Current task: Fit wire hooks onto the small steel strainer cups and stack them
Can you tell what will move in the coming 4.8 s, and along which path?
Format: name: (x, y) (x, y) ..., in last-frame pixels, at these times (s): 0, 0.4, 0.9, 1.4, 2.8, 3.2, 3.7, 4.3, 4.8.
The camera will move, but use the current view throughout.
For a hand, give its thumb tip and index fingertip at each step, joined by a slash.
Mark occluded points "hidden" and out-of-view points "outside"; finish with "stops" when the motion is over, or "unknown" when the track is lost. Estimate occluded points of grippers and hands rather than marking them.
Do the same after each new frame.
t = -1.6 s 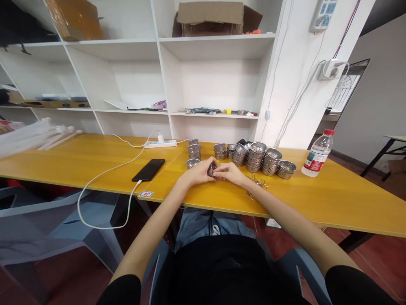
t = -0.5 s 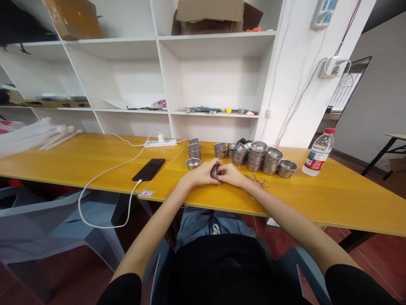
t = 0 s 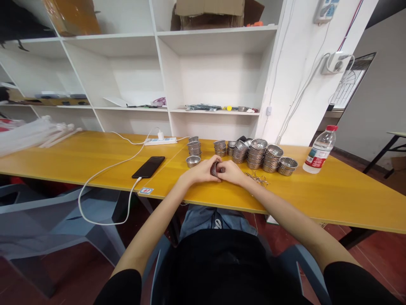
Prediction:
small steel strainer cup: (214, 169) (213, 169) (213, 169) (214, 169) (195, 152) (195, 154) stops
left hand: (221, 182)/(222, 163) (220, 182)/(221, 163) (221, 181)/(221, 162) (221, 178)/(220, 162) (202, 155)/(194, 146) (199, 158)/(192, 149) (200, 159)/(192, 152) stops
right hand: (216, 174)/(217, 175) (216, 174)/(215, 174) (217, 172)/(217, 174) (213, 163)/(217, 168) (228, 156)/(225, 156) (232, 154)/(229, 153) (230, 154)/(228, 154) (227, 157)/(225, 158) (225, 160)/(223, 161)

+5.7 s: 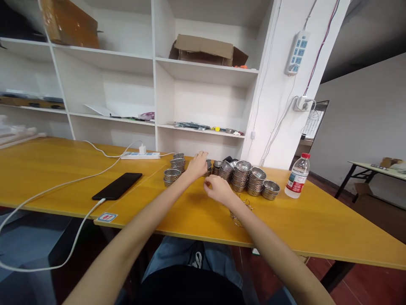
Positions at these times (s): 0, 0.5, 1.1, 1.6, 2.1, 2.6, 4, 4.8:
small steel strainer cup: (208, 164) (206, 162) (204, 155) (206, 187) (202, 191) (203, 193) stops
thin wire hook: hidden hidden hidden hidden hidden (214, 182) (202, 179) (204, 178)
left hand: (205, 163)/(209, 155) (207, 169)/(207, 167) (207, 162)/(204, 165) (208, 193)/(203, 191) (209, 200)/(207, 188) (208, 201)/(208, 183) (203, 184)/(203, 181) (201, 179)/(203, 183)
right hand: (206, 185)/(204, 189) (203, 187)/(203, 192) (208, 182)/(210, 188) (221, 185)/(224, 189) (224, 196)/(219, 190) (216, 184)/(213, 185) (206, 180)/(201, 181) (206, 180)/(204, 182)

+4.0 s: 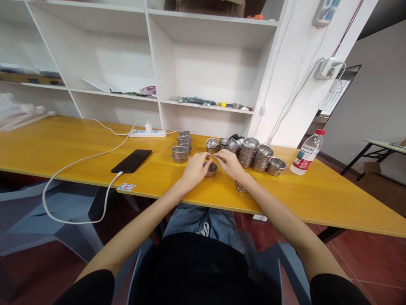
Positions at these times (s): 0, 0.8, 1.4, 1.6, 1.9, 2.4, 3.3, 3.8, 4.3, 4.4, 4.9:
left hand: (212, 161)/(212, 158) (210, 155)/(212, 160) (211, 155)/(213, 159) (211, 155)/(213, 159) (210, 153)/(211, 156) (204, 154)/(202, 159) (215, 158)/(215, 162) stops
right hand: (215, 157)/(210, 158) (215, 157)/(213, 159) (214, 160)/(214, 162) (214, 159)/(215, 162) (215, 156)/(214, 159) (214, 157)/(215, 160) (213, 158)/(219, 165) (219, 148)/(225, 159) (216, 152)/(226, 160) (215, 154)/(227, 161) (213, 159)/(227, 164)

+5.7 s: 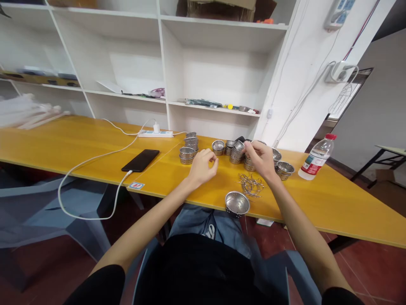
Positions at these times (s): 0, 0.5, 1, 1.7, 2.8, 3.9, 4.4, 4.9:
small steel strainer cup: (237, 203) (226, 185) (222, 174) (222, 174) (218, 167) stops
thin wire hook: (216, 158) (215, 155) (212, 152) (223, 156) (224, 159) (222, 166) hidden hidden
left hand: (216, 159)/(214, 164) (214, 156)/(213, 161) (211, 153)/(210, 159) (220, 155)/(221, 159) (216, 175)/(224, 155) (218, 177)/(222, 161) (219, 176)/(218, 164) (219, 176)/(218, 165)
right hand: (246, 145)/(244, 156) (222, 196)/(223, 200) (224, 152)/(230, 160) (226, 158)/(225, 162) (225, 158)/(226, 162) (220, 165)/(225, 169) (219, 167)/(225, 172) (218, 167)/(223, 172)

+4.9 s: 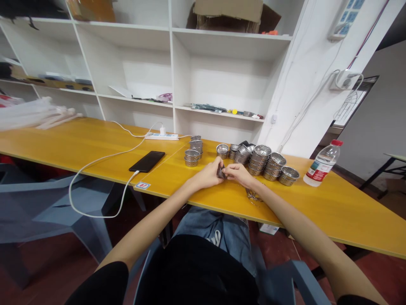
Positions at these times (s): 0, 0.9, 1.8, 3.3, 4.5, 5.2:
small steel strainer cup: (221, 171) (221, 172) (225, 174) (194, 149) (195, 150) (196, 152)
left hand: (223, 179)/(222, 169) (229, 182)/(223, 170) (230, 183)/(226, 169) (200, 154)/(194, 140) (201, 155)/(197, 144) (200, 157)/(200, 149)
right hand: (222, 170)/(226, 176) (224, 179)/(224, 179) (225, 172)/(227, 175) stops

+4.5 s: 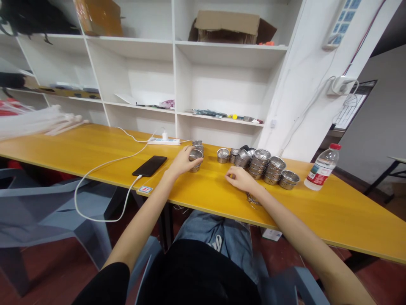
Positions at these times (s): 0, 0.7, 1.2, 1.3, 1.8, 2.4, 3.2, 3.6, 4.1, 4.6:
small steel strainer cup: (263, 155) (263, 155) (263, 155) (263, 155) (261, 155) (260, 145) (225, 175) stops
left hand: (202, 159)/(198, 149) (200, 162)/(201, 153) (210, 158)/(210, 153) (213, 161)/(214, 158) (210, 160)/(211, 159) (212, 161)/(213, 159) (221, 181)/(222, 171) stops
right hand: (226, 177)/(226, 180) (226, 176)/(225, 179) (261, 146)/(258, 144) (275, 144)/(272, 143) (257, 156)/(258, 160) (255, 152)/(254, 153) (224, 178)/(225, 179) (250, 178)/(249, 179) (258, 186)/(254, 185) (258, 183)/(254, 183)

